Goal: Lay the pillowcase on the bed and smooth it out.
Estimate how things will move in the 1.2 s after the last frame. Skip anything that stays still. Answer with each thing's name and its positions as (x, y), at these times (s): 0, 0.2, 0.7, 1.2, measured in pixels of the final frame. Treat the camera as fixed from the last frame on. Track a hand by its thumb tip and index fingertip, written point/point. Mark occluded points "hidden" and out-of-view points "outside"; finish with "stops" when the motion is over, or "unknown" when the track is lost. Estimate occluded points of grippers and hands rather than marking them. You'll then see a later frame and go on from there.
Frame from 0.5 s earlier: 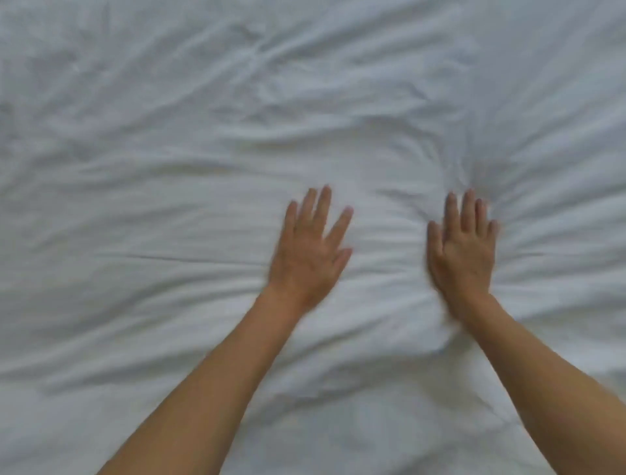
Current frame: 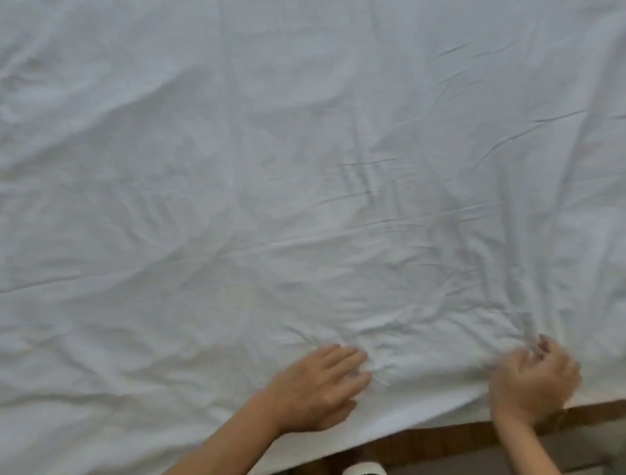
white fabric pillowcase: (313, 215) (329, 213) (451, 225) (528, 210)
left hand: (352, 390)/(361, 369) (334, 268)/(340, 237) (483, 290)/(478, 258) (595, 350)/(587, 318)
right hand: (525, 355)/(537, 345) (436, 246)/(455, 219) (592, 242)/(612, 228) outside

